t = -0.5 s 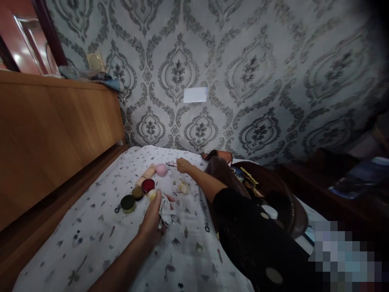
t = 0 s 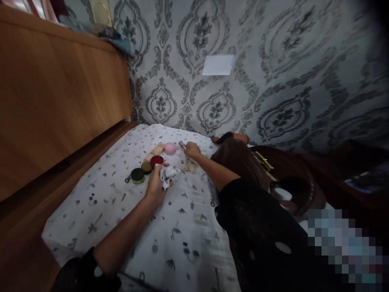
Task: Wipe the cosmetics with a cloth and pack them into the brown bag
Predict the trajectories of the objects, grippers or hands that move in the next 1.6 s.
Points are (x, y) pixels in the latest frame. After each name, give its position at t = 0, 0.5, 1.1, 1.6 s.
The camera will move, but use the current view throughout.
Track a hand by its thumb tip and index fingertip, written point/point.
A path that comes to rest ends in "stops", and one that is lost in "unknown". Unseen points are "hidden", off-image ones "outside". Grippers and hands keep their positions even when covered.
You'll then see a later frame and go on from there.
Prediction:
white cloth: (167, 175) (170, 183) (186, 186) (186, 188)
clear compact with pink makeup: (183, 146) (211, 205) (240, 218) (241, 217)
left hand: (164, 162)/(169, 166) (170, 166)/(171, 163) (188, 183)/(192, 180) (192, 188)/(192, 185)
right hand: (181, 148)/(184, 147) (187, 189)/(185, 180) (194, 198)/(188, 188) (190, 198)/(192, 183)

